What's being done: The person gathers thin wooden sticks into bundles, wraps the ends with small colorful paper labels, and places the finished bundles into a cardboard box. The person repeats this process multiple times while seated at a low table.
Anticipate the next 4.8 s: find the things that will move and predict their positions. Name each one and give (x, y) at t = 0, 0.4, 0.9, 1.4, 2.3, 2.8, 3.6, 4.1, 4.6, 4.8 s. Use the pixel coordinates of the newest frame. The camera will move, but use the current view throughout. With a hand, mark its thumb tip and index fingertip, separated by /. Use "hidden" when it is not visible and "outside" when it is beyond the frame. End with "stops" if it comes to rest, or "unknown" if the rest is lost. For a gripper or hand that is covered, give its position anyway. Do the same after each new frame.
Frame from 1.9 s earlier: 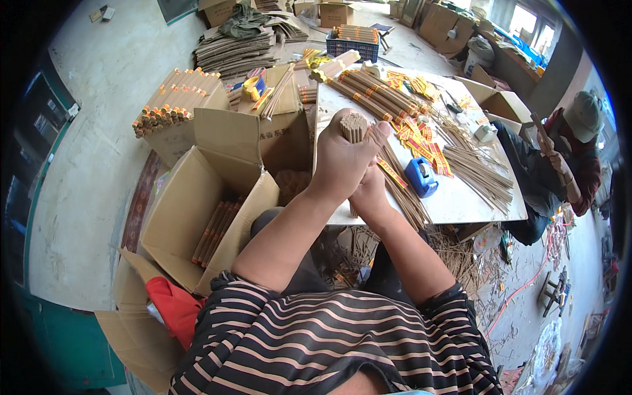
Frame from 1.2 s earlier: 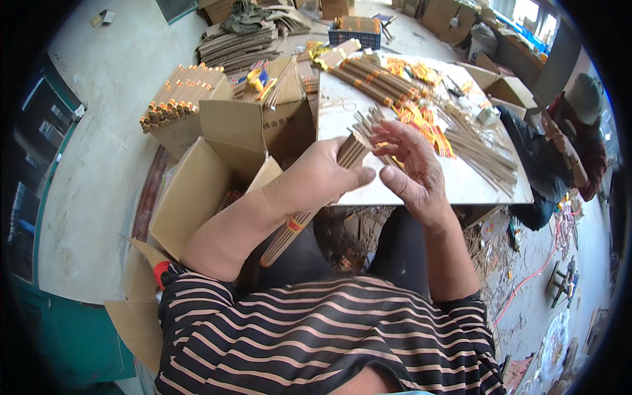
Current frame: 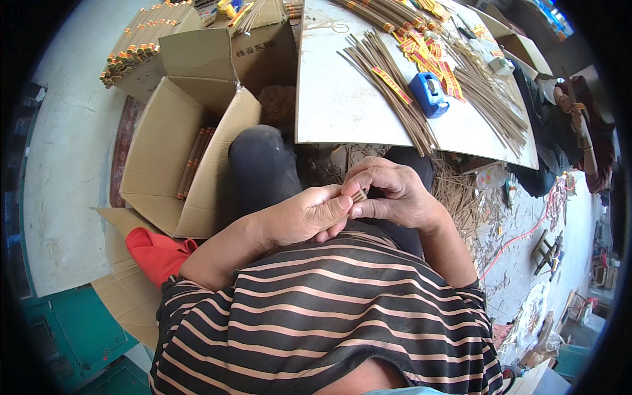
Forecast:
bundle of thin wooden sticks: (348, 200) (344, 183) (328, 171) (323, 177) (313, 202) (318, 201) (318, 206) (324, 186) (339, 182) (340, 189)
red and yellow paper label: (391, 86) (391, 86) (379, 68) (358, 179) (328, 177) (330, 175) (334, 178) (334, 174) (342, 179) (341, 184)
left hand: (352, 195)/(356, 214) (346, 181)/(342, 204) (330, 169)/(331, 190) (329, 175)/(333, 195) (316, 169)/(336, 192) (323, 175)/(338, 194) (326, 175)/(335, 200) (330, 176)/(339, 189) (341, 187)/(335, 166) (342, 192)/(329, 154)
right hand: (354, 214)/(349, 192) (390, 85)/(393, 84) (388, 75)/(391, 74) (359, 165)/(359, 174) (333, 183)/(340, 191) (334, 185)/(339, 194) (336, 189)/(349, 196) (342, 181)/(361, 178) (346, 192)/(340, 187) (350, 195)/(338, 184)

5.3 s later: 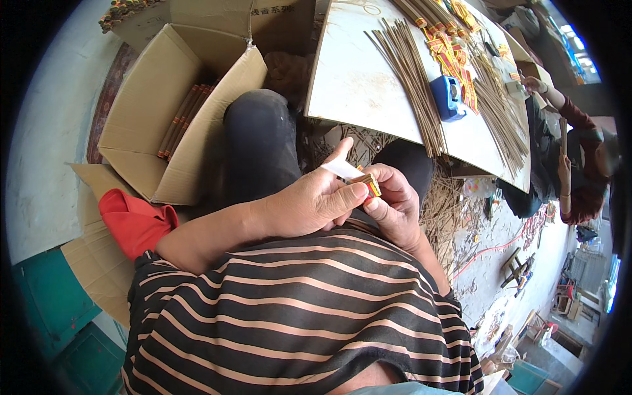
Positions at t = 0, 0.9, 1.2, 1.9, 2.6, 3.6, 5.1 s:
bundle of thin wooden sticks: (359, 183) (364, 203) (359, 192) (360, 192) (349, 174) (362, 209) (349, 185)
red and yellow paper label: (370, 188) (377, 202) (374, 192) (380, 208) (360, 164) (369, 203) (367, 182)
left hand: (367, 188)/(350, 148) (377, 198)/(375, 214) (370, 189)/(365, 204) (369, 188)/(363, 207) (363, 178)/(355, 183) (380, 213)/(375, 219) (364, 177)/(359, 189)
right hand: (370, 202)/(364, 178) (380, 219)/(377, 172) (366, 214)/(384, 204) (367, 210)/(385, 208) (362, 186)/(366, 181) (379, 217)/(371, 200) (364, 197)/(370, 188)

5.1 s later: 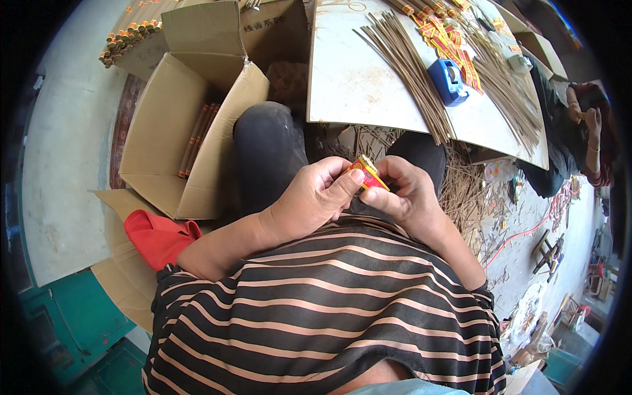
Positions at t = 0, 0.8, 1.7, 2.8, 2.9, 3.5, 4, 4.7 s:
bundle of thin wooden sticks: (350, 183) (333, 208) (375, 175) (367, 170) (367, 170) (369, 170) (331, 190) (303, 204)
red and yellow paper label: (367, 178) (366, 183) (382, 169) (373, 169) (373, 169) (374, 169) (369, 151) (363, 145)
piece of clear tape: hidden hidden hidden hidden hidden (460, 109) (439, 140) (373, 158)
left hand: (361, 173)/(362, 185) (356, 169)/(368, 199) (382, 172)/(379, 189) (375, 168)/(373, 181) (376, 169)/(373, 182) (378, 169)/(373, 182) (371, 148)/(371, 163) (357, 138)/(370, 147)
right hand: (364, 193)/(373, 184) (369, 189)/(367, 173) (383, 183)/(387, 160) (465, 99)/(463, 103) (465, 102)/(463, 105) (460, 108)/(460, 111) (448, 147)/(442, 148) (383, 163)/(386, 153)

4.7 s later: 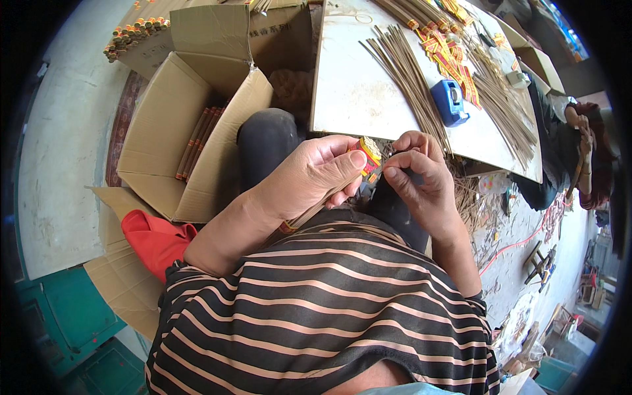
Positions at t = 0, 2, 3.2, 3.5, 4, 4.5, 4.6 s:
bundle of thin wooden sticks: (308, 213) (307, 215) (353, 166) (353, 164) (353, 165) (346, 173) (346, 173)
left hand: (364, 152)/(374, 161) (376, 151)/(382, 150) (368, 167)/(360, 133) (367, 168)/(359, 134) (366, 169)/(358, 135) (374, 171)/(378, 158) (377, 170)/(379, 158)
right hand: (385, 176)/(389, 167) (384, 175)/(387, 174) (378, 161)/(381, 163) (376, 160)/(381, 163) (375, 163)/(382, 163) (377, 168)/(381, 168) (377, 168)/(381, 169)

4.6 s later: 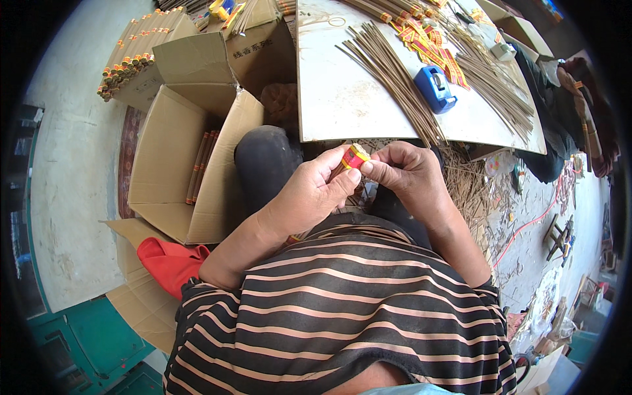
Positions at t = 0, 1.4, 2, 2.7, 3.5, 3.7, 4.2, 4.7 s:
bundle of thin wooden sticks: (334, 178) (320, 211) (311, 214) (315, 214) (325, 49) (328, 49) (339, 74) (349, 94)
red and yellow paper label: (354, 159) (357, 164) (350, 164) (354, 158) outside outside outside outside
left hand: (360, 171)/(365, 158) (349, 155)/(360, 135) (334, 149)/(368, 137) (343, 149)/(360, 136) outside outside outside outside
right hand: (362, 169)/(369, 168) (361, 174)/(358, 156) (357, 171)/(347, 160) (358, 171)/(349, 154) (400, 141)/(387, 143) (406, 141)/(394, 144) (364, 148)/(374, 106) (354, 170)/(362, 170)

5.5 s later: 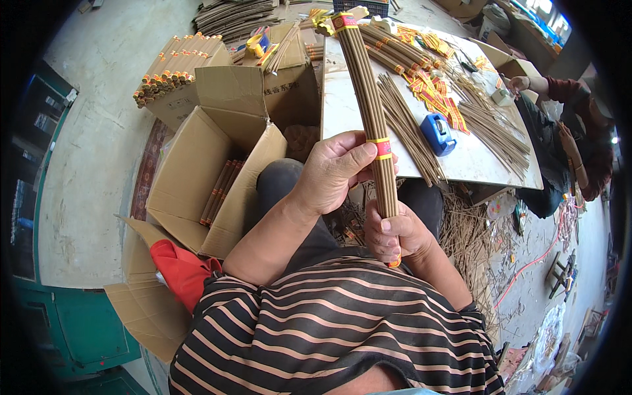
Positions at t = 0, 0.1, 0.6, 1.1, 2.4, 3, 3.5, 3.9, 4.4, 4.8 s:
bundle of thin wooden sticks: (378, 143) (377, 147) (348, 147) (193, 133) (219, 187) hidden hidden hidden hidden hidden
red and yellow paper label: (345, 22) (342, 22) (301, 37) hidden hidden hidden hidden hidden hidden hidden
left hand: (372, 145)/(386, 142) (371, 147)/(384, 145) (361, 139)/(370, 144) (200, 108)/(196, 111) (229, 151)/(228, 149) (332, 200)/(350, 183) (359, 220)/(377, 207) (379, 222)/(409, 205) (389, 227)/(413, 215) (406, 218)/(426, 208)
right hand: (382, 226)/(386, 229) (377, 228)/(382, 231) (355, 225)/(360, 225) (368, 188)/(365, 187) (345, 172)/(350, 173) (324, 200)/(301, 183) (345, 214)/(334, 194) (379, 215)/(373, 193) (386, 216)/(387, 195) (383, 203)/(382, 189)

